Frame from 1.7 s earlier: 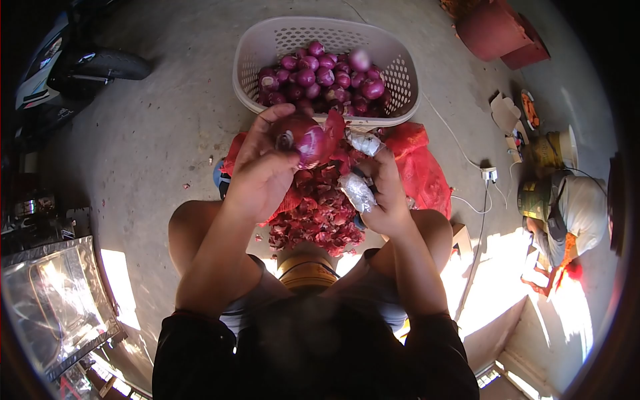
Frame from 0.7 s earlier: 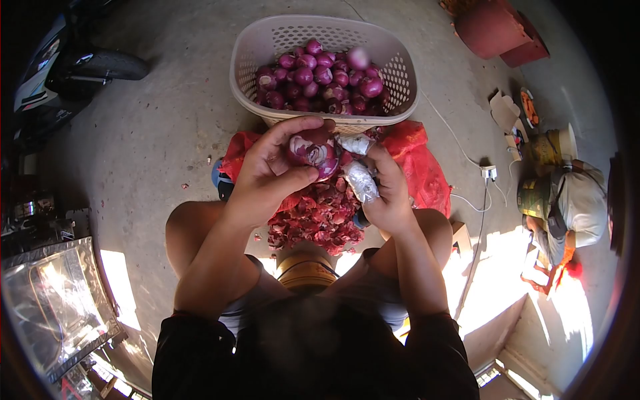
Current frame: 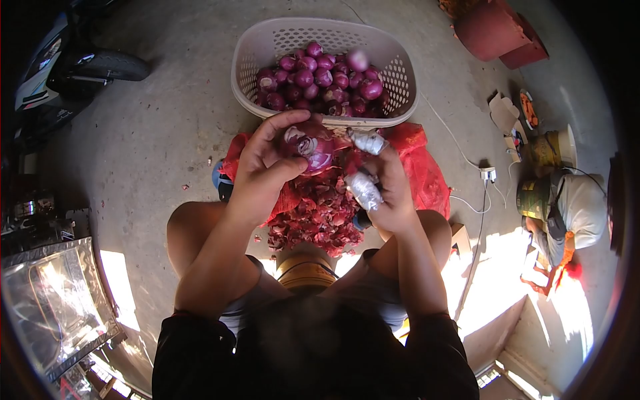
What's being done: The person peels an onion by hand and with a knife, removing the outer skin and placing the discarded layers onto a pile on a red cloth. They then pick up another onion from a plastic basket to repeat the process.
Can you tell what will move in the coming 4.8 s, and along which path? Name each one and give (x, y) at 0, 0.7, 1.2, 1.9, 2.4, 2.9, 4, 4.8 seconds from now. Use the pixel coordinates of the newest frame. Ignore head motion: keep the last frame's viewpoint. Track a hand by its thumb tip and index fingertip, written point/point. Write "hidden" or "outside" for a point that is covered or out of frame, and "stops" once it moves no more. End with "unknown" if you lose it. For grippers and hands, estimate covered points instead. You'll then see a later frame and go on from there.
partly peeled red onion: (307, 148) (308, 146) (311, 150) (310, 144) (309, 148) (301, 149) (296, 162) (289, 164)
small paring knife: (353, 149) (336, 160) (344, 146) (338, 156) (353, 142) (340, 157) (324, 166) (317, 173)
left hand: (304, 163)/(307, 112) (312, 161)/(309, 115) (312, 164)/(307, 113) (313, 160)/(306, 111) (298, 162)/(305, 109) (314, 161)/(303, 115) (276, 157)/(299, 136) (267, 153)/(297, 137)
right hand: (349, 180)/(359, 140) (337, 187)/(344, 152) (344, 173)/(349, 142) (336, 179)/(344, 148) (344, 178)/(359, 133) (332, 180)/(339, 146) (319, 197)/(332, 150) (314, 200)/(322, 158)

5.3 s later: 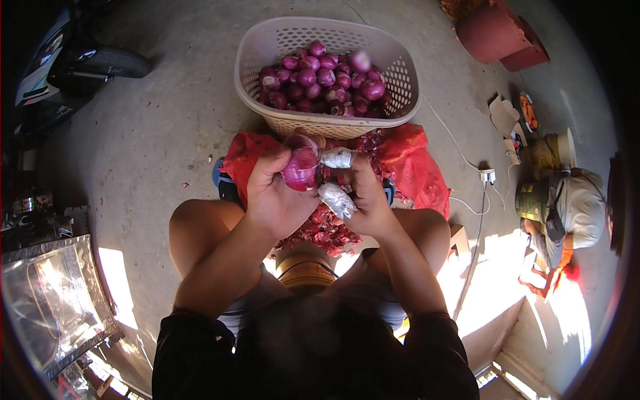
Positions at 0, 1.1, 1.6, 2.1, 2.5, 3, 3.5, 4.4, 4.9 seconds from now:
partly peeled red onion: (300, 163) (315, 152) (318, 158) (306, 144) (311, 147) (316, 152) (318, 155) (315, 149) (316, 149)
small paring knife: (324, 172) (348, 161) (344, 165) (353, 156) (346, 162) (350, 163) (348, 164) (346, 162) (349, 158)
left hand: (279, 152)/(308, 139) (304, 163)/(321, 120) (316, 170)/(328, 128) (322, 164)/(303, 106) (329, 170)/(312, 114) (337, 182)/(316, 117) (338, 184)/(320, 121) (336, 180)/(316, 116) (333, 178)/(313, 116)
right hand: (320, 196)/(331, 158) (344, 196)/(356, 155) (342, 188)/(350, 153) (356, 189)/(365, 149) (342, 197)/(354, 155) (340, 193)/(354, 151) (341, 187)/(355, 153) (342, 189)/(354, 148) (347, 182)/(354, 148)

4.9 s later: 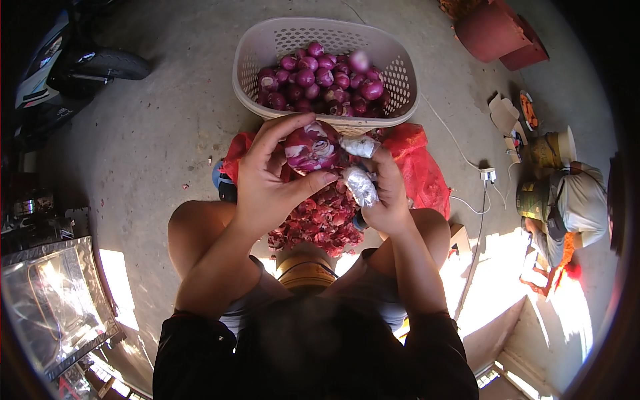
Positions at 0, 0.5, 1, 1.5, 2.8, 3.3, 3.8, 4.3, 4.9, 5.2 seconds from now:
small paring knife: (346, 158) (355, 148) (359, 147) (368, 141) (355, 150) (347, 160) (339, 163) (355, 152) (343, 162) (343, 163)
left hand: (329, 177)/(309, 116) (326, 177)/(313, 119) (325, 182)/(319, 126) (319, 188)/(306, 140) (325, 180)/(310, 123) (323, 175)/(308, 119) (321, 172)/(307, 122) (323, 175)/(300, 117) (327, 179)/(293, 125) (327, 179)/(294, 126)
right hand: (344, 181)/(350, 147) (343, 184)/(360, 137) (358, 168)/(364, 136) (368, 158)/(373, 127) (352, 174)/(364, 138) (340, 194)/(353, 149) (337, 185)/(346, 150) (344, 186)/(358, 140) (333, 191)/(350, 151) (336, 187)/(349, 152)

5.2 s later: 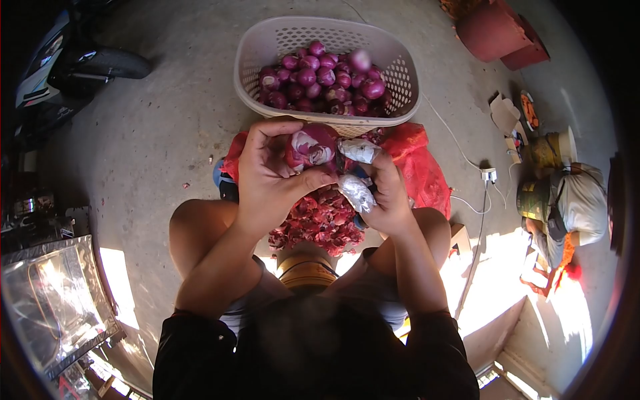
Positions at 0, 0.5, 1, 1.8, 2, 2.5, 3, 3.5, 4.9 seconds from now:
small paring knife: (345, 162) (340, 163) (359, 147) (357, 151) (353, 154) (345, 158) (368, 139) (341, 161) (337, 161)
left hand: (330, 177)/(297, 125) (329, 177)/(300, 128) (328, 176)/(303, 124) (330, 182)/(311, 127) (330, 182)/(311, 128) (330, 183)/(310, 130) (326, 184)/(306, 130) (330, 184)/(314, 129) (290, 133)/(309, 120)
right hand: (338, 186)/(351, 151) (339, 184)/(346, 153) (347, 183)/(364, 138) (350, 182)/(364, 138) (345, 189)/(362, 143) (343, 183)/(353, 149) (366, 185)/(368, 138) (337, 187)/(343, 152) (336, 191)/(346, 151)

